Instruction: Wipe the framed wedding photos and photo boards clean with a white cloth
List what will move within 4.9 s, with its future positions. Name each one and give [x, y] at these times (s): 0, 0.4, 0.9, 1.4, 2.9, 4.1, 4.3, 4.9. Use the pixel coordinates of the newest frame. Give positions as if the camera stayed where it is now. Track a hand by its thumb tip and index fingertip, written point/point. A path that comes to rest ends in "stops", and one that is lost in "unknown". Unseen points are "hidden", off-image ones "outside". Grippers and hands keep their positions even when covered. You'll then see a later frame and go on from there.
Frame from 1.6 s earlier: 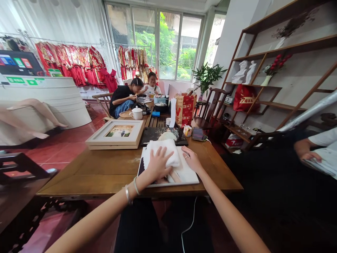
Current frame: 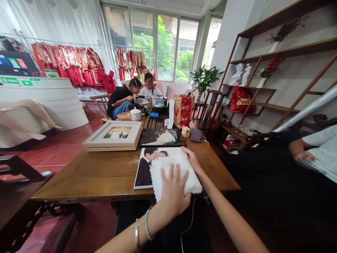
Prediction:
white cloth: [175, 176] [166, 151] [167, 178] [161, 155] [154, 148] [157, 153] [162, 151] [160, 177]
left hand: [192, 194]/[189, 172] [176, 162]/[177, 150] [176, 198]/[182, 175] [168, 165]/[172, 153] [161, 157]/[165, 146] [165, 165]/[169, 151] [170, 162]/[173, 149] [166, 198]/[176, 176]

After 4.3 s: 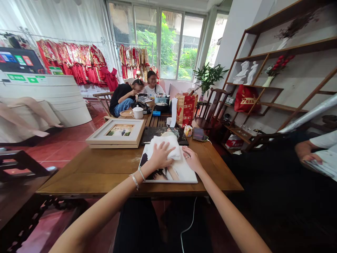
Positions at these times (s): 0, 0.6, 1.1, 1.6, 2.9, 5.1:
white cloth: [164, 150] [162, 176] [149, 164] [107, 164] stops
white wedding photo board with yellow stand: [167, 164] [167, 164] [167, 164] [167, 164] [166, 140] [173, 164]
left hand: [172, 160]/[175, 148] [167, 197]/[178, 175] [150, 180]/[162, 162] [120, 177]/[132, 158] unknown
right hand: [183, 153]/[180, 149] [184, 154]/[180, 150] [184, 154]/[181, 148] [184, 154]/[181, 149] [182, 142]/[174, 139] [190, 154]/[193, 158]

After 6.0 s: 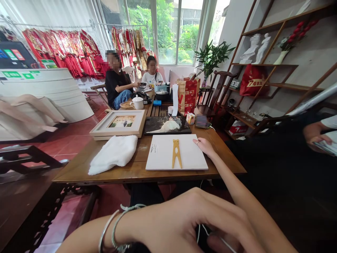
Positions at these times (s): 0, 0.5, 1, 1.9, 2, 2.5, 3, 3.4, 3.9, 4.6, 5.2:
white cloth: [114, 153] [114, 153] [114, 153] [114, 153] [115, 151] [142, 146] [146, 146] [145, 138] [153, 144] [155, 153] [155, 139]
right hand: [194, 140]/[195, 145] [194, 140]/[196, 146] [192, 140]/[195, 146] [188, 138]/[185, 137] [187, 137]/[184, 135] [155, 145]/[148, 143] [158, 145]/[155, 139] [189, 129]/[190, 127] [183, 142]/[181, 138] stops

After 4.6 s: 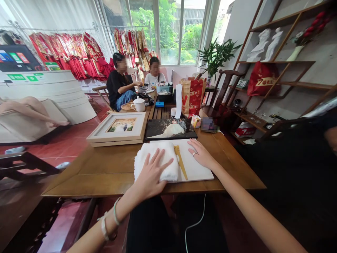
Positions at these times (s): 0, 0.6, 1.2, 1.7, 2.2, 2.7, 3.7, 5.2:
white cloth: [156, 162] [157, 145] [158, 175] [165, 149] [176, 172] [179, 145] [179, 146] [175, 163]
left hand: [161, 180]/[173, 160] [168, 154]/[172, 141] [164, 195]/[177, 170] [177, 158]/[181, 143] [192, 194]/[198, 169] [192, 156]/[195, 141] [189, 158]/[191, 141] [184, 179]/[190, 160]
right hand: [189, 149]/[186, 143] [189, 149]/[186, 143] [189, 148]/[186, 142] [189, 148]/[185, 143] [192, 148]/[187, 143] [198, 141]/[193, 138] [194, 144]/[189, 140] [191, 147]/[187, 142]

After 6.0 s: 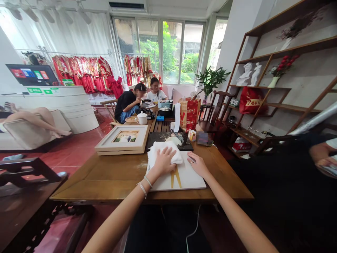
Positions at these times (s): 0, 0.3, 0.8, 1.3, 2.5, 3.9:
white cloth: [164, 156] [164, 158] [161, 178] [158, 159] [153, 166] [152, 175]
left hand: [174, 165]/[175, 152] [173, 167]/[176, 155] [167, 196]/[175, 174] [167, 168]/[170, 155] [162, 177]/[166, 162] [156, 192]/[167, 171]

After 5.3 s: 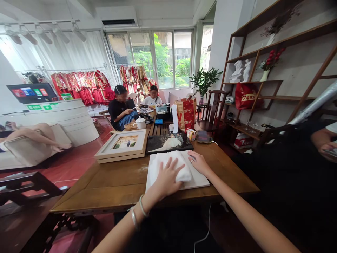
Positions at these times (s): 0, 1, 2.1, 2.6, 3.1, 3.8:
white cloth: [170, 169] [182, 174] [188, 185] [176, 156] [183, 184] [173, 161]
left hand: [180, 184]/[185, 165] [202, 192]/[197, 170] [208, 207]/[204, 178] [187, 166]/[187, 153] [202, 206]/[199, 179] [183, 172]/[185, 158]

